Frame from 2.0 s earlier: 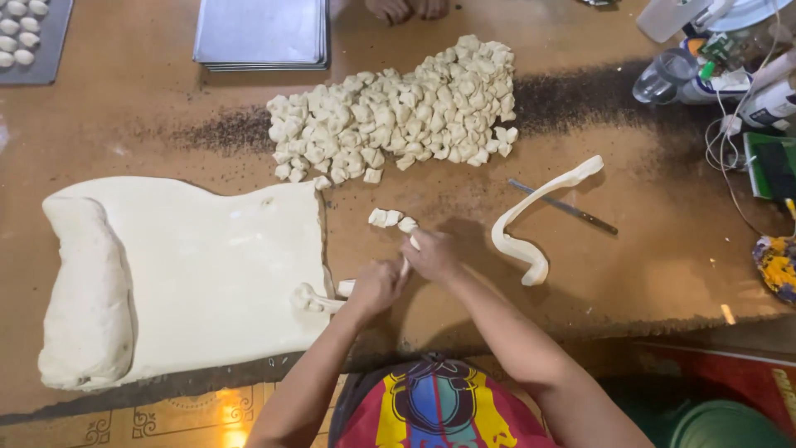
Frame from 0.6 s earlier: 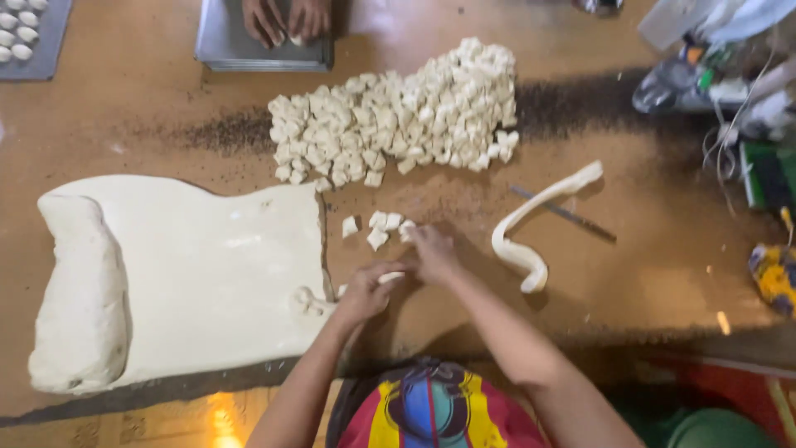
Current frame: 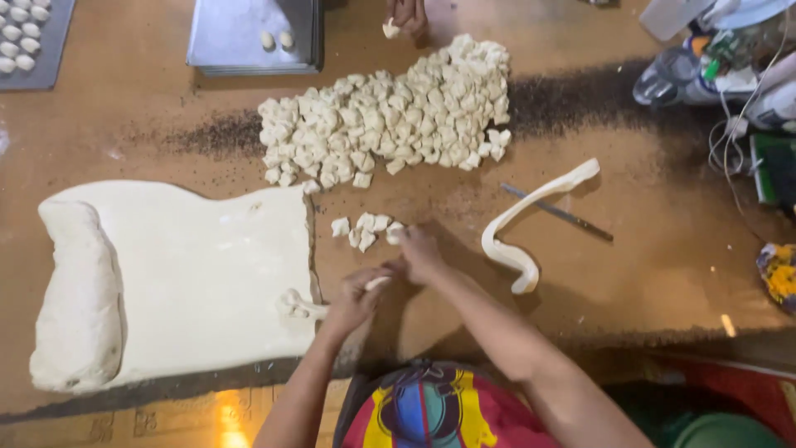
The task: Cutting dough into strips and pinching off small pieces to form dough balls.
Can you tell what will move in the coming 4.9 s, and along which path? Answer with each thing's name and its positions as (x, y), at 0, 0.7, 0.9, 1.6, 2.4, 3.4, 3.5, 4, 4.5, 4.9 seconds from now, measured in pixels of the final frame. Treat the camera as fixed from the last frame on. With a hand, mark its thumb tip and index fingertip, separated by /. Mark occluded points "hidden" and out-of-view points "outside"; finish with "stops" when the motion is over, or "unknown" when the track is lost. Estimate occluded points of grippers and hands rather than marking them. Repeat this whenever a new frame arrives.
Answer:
long dough strip: (371, 286) (362, 296) (367, 295) (361, 306) (363, 310) (328, 308) (325, 311) (347, 297) (338, 266) (327, 276)
left hand: (390, 282)/(395, 275) (356, 282)/(358, 238) (371, 274)/(366, 276) (377, 266)/(389, 253) (363, 292)/(365, 245) (377, 277)/(366, 295) (362, 286)/(386, 277) (361, 278)/(353, 300) (345, 261)/(350, 269) (331, 296)/(320, 243)
right hand: (413, 270)/(397, 235) (364, 266)/(372, 238) (365, 272)/(360, 264) (373, 261)/(375, 253) (365, 275)/(368, 246) (368, 251)/(378, 252) (371, 251)/(380, 234) (356, 250)/(368, 247) (327, 271)/(337, 252) (328, 287)/(318, 272)

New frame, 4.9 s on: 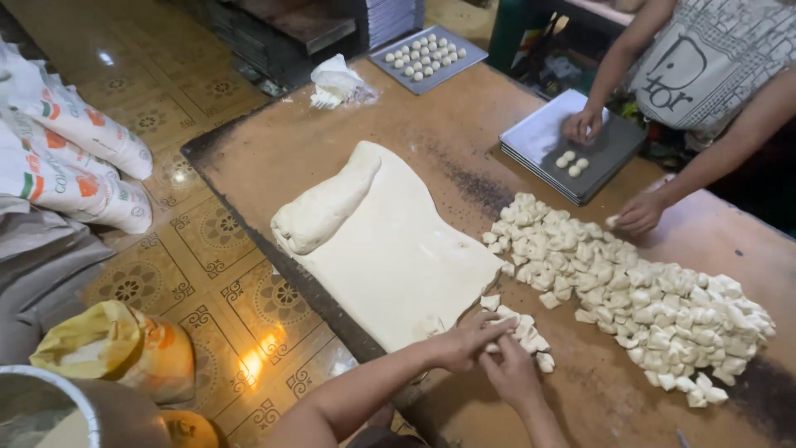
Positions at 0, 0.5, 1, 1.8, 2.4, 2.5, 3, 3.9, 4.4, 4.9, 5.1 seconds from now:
long dough strip: (490, 345) (510, 377) (521, 350) (519, 360) (505, 347) (514, 358) (509, 348) (511, 355) (517, 354) stops
left hand: (476, 360)/(516, 321) (513, 385)/(506, 381) (520, 369)/(539, 357) (514, 362)/(507, 366) (503, 357)/(505, 365) (503, 373)/(518, 367) (517, 365)/(535, 359) (520, 365)/(520, 359) (513, 356)/(522, 356) (501, 370)/(542, 334) (509, 369)/(507, 368)
right hand: (482, 352)/(483, 335) (526, 350)/(531, 363) (511, 349)/(521, 345) (525, 343)/(534, 358) (491, 353)/(506, 329) (509, 355)/(513, 350) (516, 359)/(549, 337) (518, 354)/(538, 342) (507, 349)/(520, 345) (511, 358)/(513, 354) (509, 355)/(517, 351)

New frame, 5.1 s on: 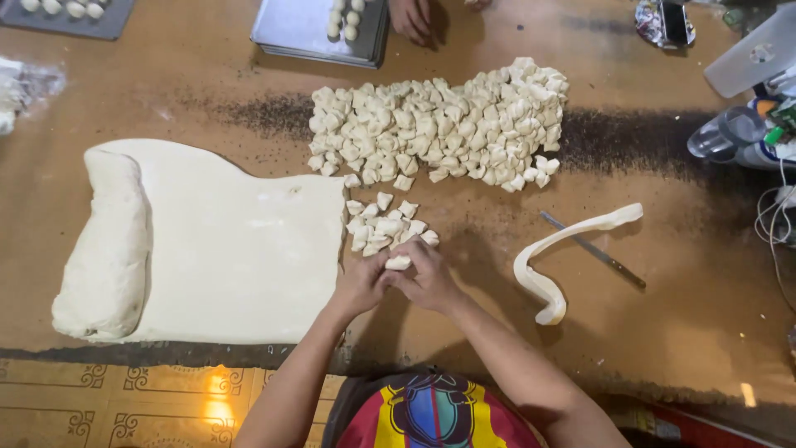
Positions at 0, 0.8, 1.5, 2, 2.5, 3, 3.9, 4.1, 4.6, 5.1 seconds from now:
long curved dough strip: (537, 246) (537, 246) (546, 238) (555, 234) (413, 319) (376, 277) (381, 288) (396, 279) (379, 274) (381, 291)
small bunch of dough pieces: (388, 227) (400, 183) hidden hidden hidden hidden hidden hidden hidden hidden
left hand: (397, 274)/(395, 275) (388, 193)/(392, 168) (484, 294)/(473, 286) (547, 316)/(541, 306) (371, 280)/(369, 269) (388, 271)/(377, 219) (385, 286)/(391, 237) (402, 282)/(401, 285) (395, 273)/(403, 256) (373, 292)/(386, 247)
right hand: (388, 267)/(392, 259) (397, 209)/(407, 175) (619, 199)/(629, 200) (623, 187)/(649, 189) (451, 273)/(474, 291) (377, 278)/(379, 262) (376, 286)/(379, 284) (395, 256)/(406, 259) (375, 281)/(377, 268) (374, 294)/(379, 294)

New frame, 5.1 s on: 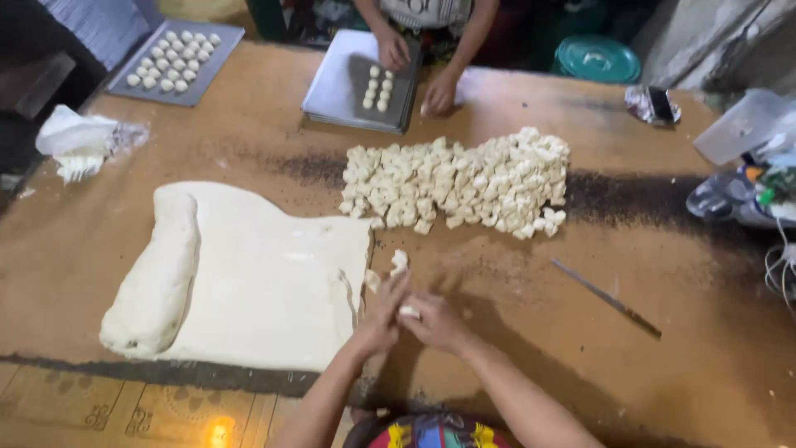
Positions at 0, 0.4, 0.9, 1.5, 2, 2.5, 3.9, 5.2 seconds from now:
long curved dough strip: (404, 311) (402, 312) (416, 313) (405, 306) (369, 300) (370, 308) (416, 304) (416, 303)
left hand: (395, 317)/(410, 272) (418, 317)/(425, 316) (420, 318)/(408, 330) (409, 307)/(398, 323) (377, 300)/(386, 297) (426, 323)/(427, 328) (421, 312)/(413, 318) (419, 310)/(401, 324)
right hand: (397, 317)/(401, 317) (442, 317)/(436, 280) (409, 289)/(424, 295) (404, 282)/(412, 292) (379, 295)/(371, 272) (418, 282)/(432, 274) (417, 281)/(428, 285) (416, 278)/(432, 284)

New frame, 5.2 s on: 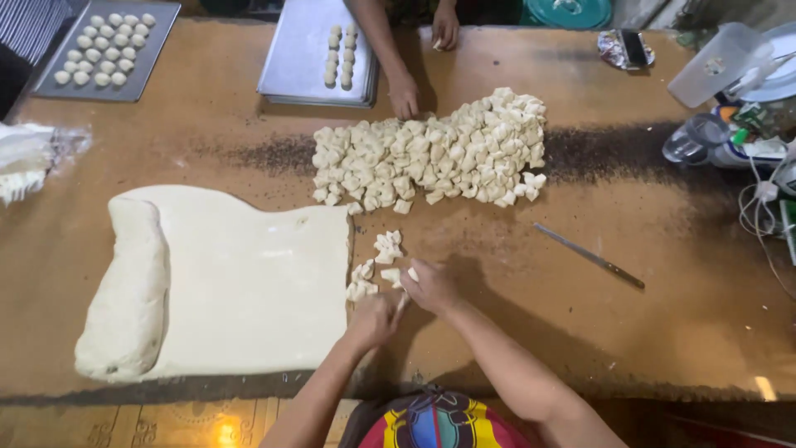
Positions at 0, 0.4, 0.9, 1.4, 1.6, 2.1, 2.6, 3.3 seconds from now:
long curved dough strip: (403, 300) (379, 289) (373, 292) (406, 315) (384, 293) (397, 284) (426, 315) (379, 278)
left hand: (406, 307)/(390, 323) (384, 297)/(393, 257) (363, 313)/(376, 259) (417, 314)/(427, 310) (376, 313)/(387, 257) (404, 306)/(400, 268) (436, 311)/(449, 308) (371, 284)/(370, 294)
right hand: (400, 273)/(416, 277) (376, 292)/(377, 286) (380, 304)/(379, 274) (412, 284)/(420, 259) (375, 306)/(379, 304) (404, 291)/(408, 259) (408, 276)/(426, 265) (367, 279)/(376, 275)

